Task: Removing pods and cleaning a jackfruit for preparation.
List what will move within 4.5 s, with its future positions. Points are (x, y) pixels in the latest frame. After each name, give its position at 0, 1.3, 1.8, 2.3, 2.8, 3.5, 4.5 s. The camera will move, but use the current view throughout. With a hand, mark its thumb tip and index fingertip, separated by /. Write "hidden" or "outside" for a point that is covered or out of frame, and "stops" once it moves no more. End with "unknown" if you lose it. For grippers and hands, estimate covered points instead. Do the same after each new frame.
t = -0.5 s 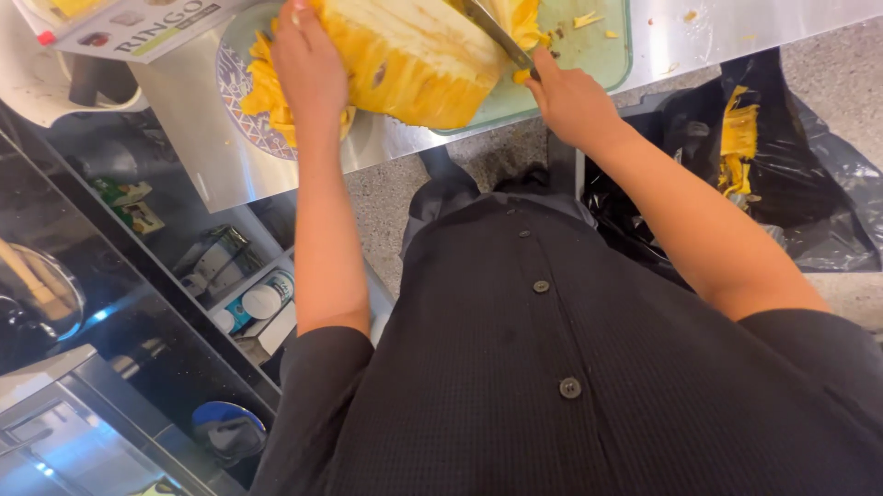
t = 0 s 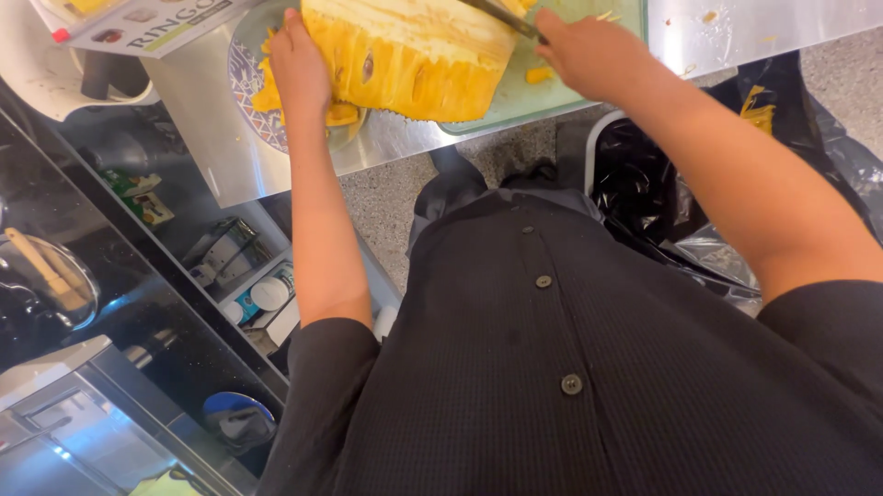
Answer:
large peeled jackfruit wedge: (407, 55) (418, 55) (426, 52) (417, 49) (415, 56) (427, 54) (442, 78)
kitchen knife: (513, 22) (515, 24) (532, 8) outside outside outside (599, 35)
left hand: (289, 11)/(311, 25) (300, 30)/(318, 41) (314, 56)/(332, 55) (320, 92)/(333, 80) (323, 104)/(338, 86) (330, 105)/(339, 90) (325, 111)/(305, 72)
right hand: (543, 51)/(554, 28) (549, 72)/(561, 50) (564, 46)/(575, 26) outside outside (533, 15)/outside (599, 64)/(615, 34)

